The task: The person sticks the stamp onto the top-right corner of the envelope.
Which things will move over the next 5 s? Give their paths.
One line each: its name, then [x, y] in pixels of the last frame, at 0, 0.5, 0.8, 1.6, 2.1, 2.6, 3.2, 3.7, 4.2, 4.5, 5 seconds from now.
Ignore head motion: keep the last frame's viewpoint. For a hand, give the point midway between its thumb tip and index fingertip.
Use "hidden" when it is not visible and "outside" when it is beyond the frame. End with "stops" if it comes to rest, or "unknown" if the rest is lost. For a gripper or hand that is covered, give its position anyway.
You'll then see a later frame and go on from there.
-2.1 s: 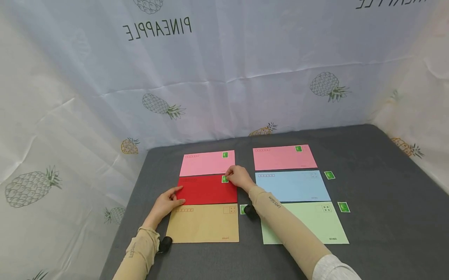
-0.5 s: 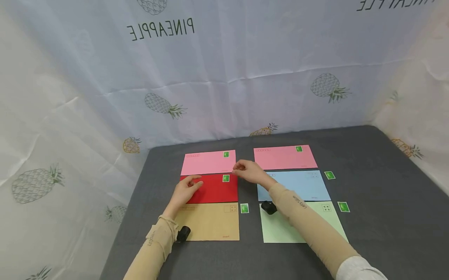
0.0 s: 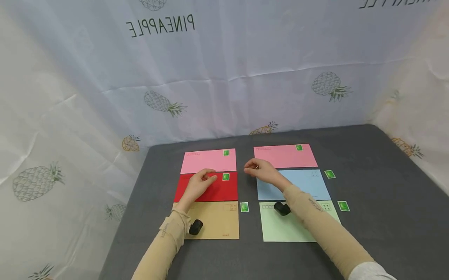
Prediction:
left hand: [216, 176] [239, 175] [252, 177] [266, 184] [265, 187] stops
right hand: [244, 171] [256, 171] [268, 172] [305, 173] [323, 171] [333, 171] stops

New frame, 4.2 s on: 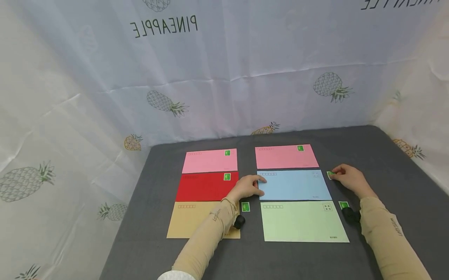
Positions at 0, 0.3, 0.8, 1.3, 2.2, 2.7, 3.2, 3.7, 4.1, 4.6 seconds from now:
green postage stamp: [331, 175] [331, 176] [331, 176] [325, 171] [311, 171] stops
right hand: [336, 175] [336, 176] [335, 174] [329, 168] [314, 170] stops

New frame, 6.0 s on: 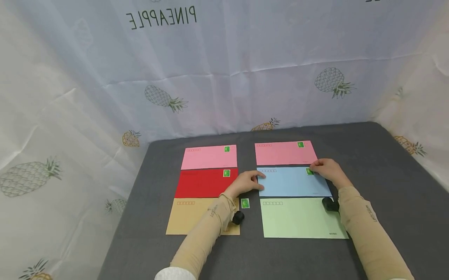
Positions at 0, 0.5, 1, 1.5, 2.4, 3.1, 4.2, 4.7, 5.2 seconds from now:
left hand: [266, 184] [266, 183] [258, 178] [242, 180] [210, 196] [192, 205] [176, 211] stops
right hand: [314, 169] [314, 166] [309, 166] [296, 168] [264, 187] [248, 200] [243, 206] stops

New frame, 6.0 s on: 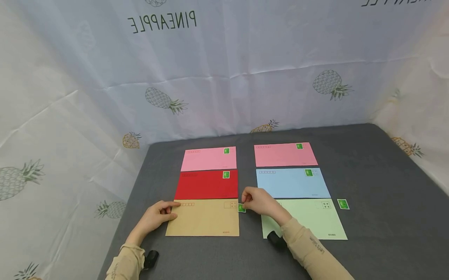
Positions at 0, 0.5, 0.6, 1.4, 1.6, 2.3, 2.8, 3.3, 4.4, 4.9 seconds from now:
green postage stamp: [242, 208] [231, 206] [230, 206] stops
left hand: [177, 213] [177, 214] [177, 214] [177, 214] [177, 214] [177, 213] [176, 213] [179, 209] [241, 203] [267, 210]
right hand: [244, 207] [233, 204] [231, 204] [229, 204] [229, 203] [228, 205] [228, 205] [226, 204] [256, 202] [280, 201]

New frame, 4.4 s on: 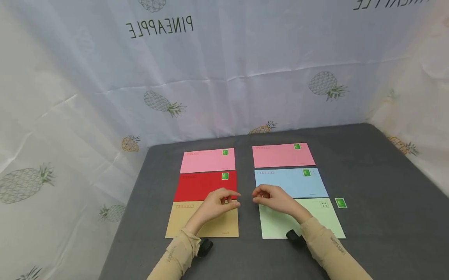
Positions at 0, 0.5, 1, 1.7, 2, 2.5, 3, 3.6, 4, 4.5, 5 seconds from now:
green postage stamp: [341, 203] [341, 203] [341, 203] [341, 203] [341, 203] [340, 203] [340, 203] [323, 201] [318, 202] stops
left hand: [240, 203] [265, 210] [275, 214] [280, 218] stops
right hand: [254, 202] [278, 201] [304, 200] [334, 201] [340, 200] [344, 202] [346, 202] [327, 200] [322, 202] stops

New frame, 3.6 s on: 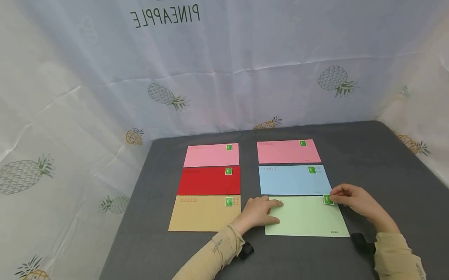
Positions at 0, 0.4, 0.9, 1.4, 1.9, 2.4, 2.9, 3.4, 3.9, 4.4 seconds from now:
left hand: [283, 215] [283, 215] [283, 215] [282, 215] [283, 216] [283, 216] [283, 215] [283, 215] [284, 213] [282, 202]

